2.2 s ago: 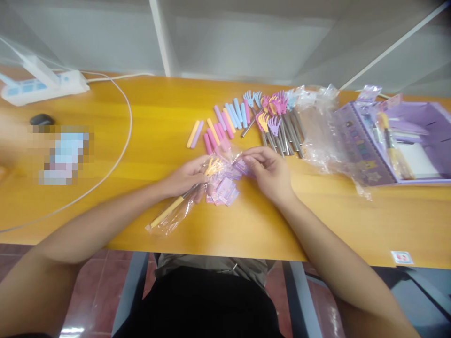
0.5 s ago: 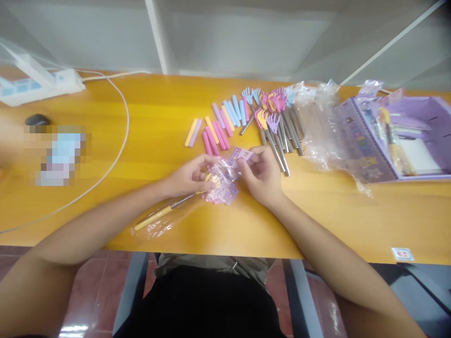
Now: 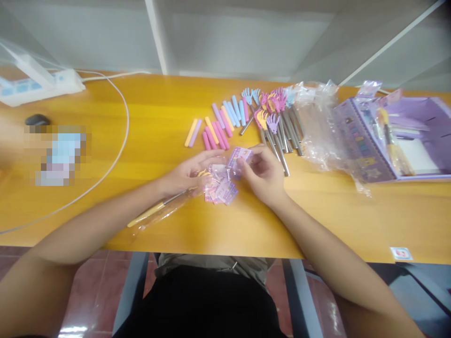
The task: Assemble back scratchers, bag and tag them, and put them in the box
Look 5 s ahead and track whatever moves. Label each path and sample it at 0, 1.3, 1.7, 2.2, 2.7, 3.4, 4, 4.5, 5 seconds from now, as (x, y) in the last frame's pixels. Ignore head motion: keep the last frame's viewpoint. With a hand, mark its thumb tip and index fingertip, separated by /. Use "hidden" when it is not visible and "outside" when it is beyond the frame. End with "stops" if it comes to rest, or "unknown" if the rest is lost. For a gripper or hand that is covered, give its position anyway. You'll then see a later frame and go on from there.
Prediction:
purple paper tag: (240, 159) (234, 164) (236, 167) (234, 163) (237, 159) (233, 162) (229, 162) (228, 159) (228, 163)
left hand: (216, 183)/(226, 153) (215, 179)/(222, 158) (218, 184)/(224, 161) stops
right hand: (239, 160)/(245, 160) (234, 163)/(237, 157) (232, 169)/(232, 164) (234, 165)/(242, 158) (238, 162)/(240, 152) (239, 162)/(235, 153) (235, 166)/(235, 163) (237, 164)/(235, 159) (236, 163)/(238, 163)

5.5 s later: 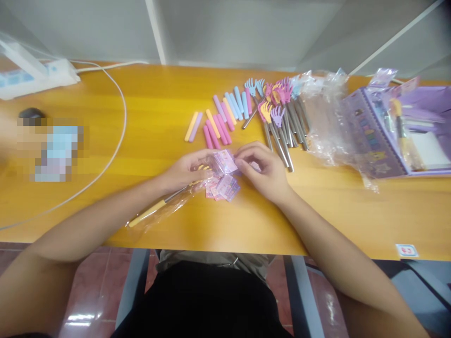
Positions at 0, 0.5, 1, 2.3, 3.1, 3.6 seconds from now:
right hand: (236, 161)/(237, 163) (237, 160)/(241, 157) (235, 161)/(239, 162) (237, 157)/(235, 155) (237, 162)/(233, 154) (226, 174)/(220, 167)

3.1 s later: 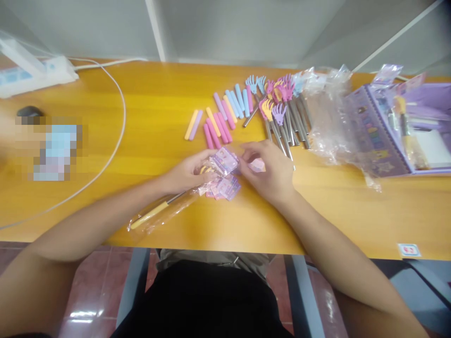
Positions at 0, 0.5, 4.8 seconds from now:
yellow back scratcher in clear bag: (180, 195) (179, 197) (413, 123)
purple paper tag: (225, 161) (219, 165) (427, 71)
left hand: (223, 179)/(228, 159) (223, 180)/(230, 159) (191, 138)/(200, 136)
right hand: (238, 161)/(234, 152) (227, 173)/(220, 165) unknown

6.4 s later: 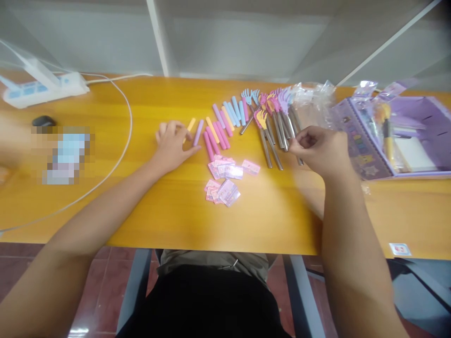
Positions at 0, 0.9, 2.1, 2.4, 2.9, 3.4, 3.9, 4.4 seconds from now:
purple handle grip: (198, 133) (211, 146) (219, 161) (221, 162) (225, 170) (224, 162) (221, 168) (223, 168)
purple claw with telescopic metal shaft: (290, 129) (291, 111) (310, 164) (310, 162) (299, 165) (302, 164) (301, 162) (300, 160)
left hand: (197, 148)/(190, 142) (199, 151)/(189, 154) (209, 167)/(195, 161) (209, 170)/(196, 163) (210, 176)/(198, 169) (210, 172)/(197, 167) (211, 177)/(198, 171) (211, 176)/(198, 171)
right hand: (291, 143)/(297, 146) (283, 132)/(291, 139) (253, 159)/(246, 163) (249, 157)/(249, 164) (242, 164)/(250, 169) (250, 158)/(251, 164) (247, 161)/(251, 169) (248, 160)/(247, 166)

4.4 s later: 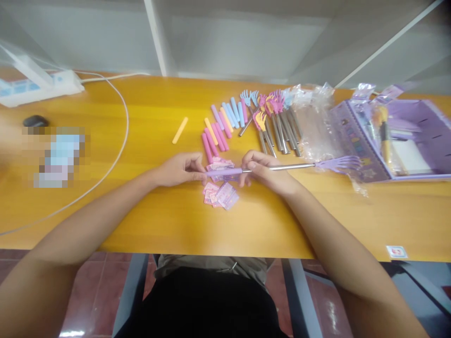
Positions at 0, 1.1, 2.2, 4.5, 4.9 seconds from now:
purple handle grip: (223, 173) (227, 179) (228, 187) (205, 166) (209, 165)
purple claw with telescopic metal shaft: (302, 166) (308, 159) (325, 190) (246, 167) (251, 162)
left hand: (210, 179)/(197, 173) (214, 188)/(218, 187) (214, 191)/(217, 194) (198, 172)/(201, 175) (202, 173)/(202, 177)
right hand: (247, 163)/(246, 169) (249, 159)/(250, 172) (250, 175)/(231, 189) (259, 166)/(253, 183) (265, 156)/(263, 166)

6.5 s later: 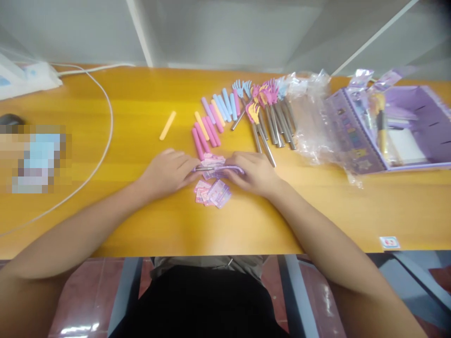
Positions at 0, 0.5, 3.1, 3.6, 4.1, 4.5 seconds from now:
purple handle grip: (193, 170) (195, 170) (185, 157) (185, 156) (188, 155) (191, 162)
purple claw with telescopic metal shaft: (218, 168) (216, 170) (310, 148) (309, 142) (270, 131) (227, 152)
left hand: (199, 173)/(196, 168) (200, 172)/(194, 168) (188, 157)/(192, 154) (190, 158)/(194, 156) (194, 156)/(196, 154) (198, 164)/(199, 163)

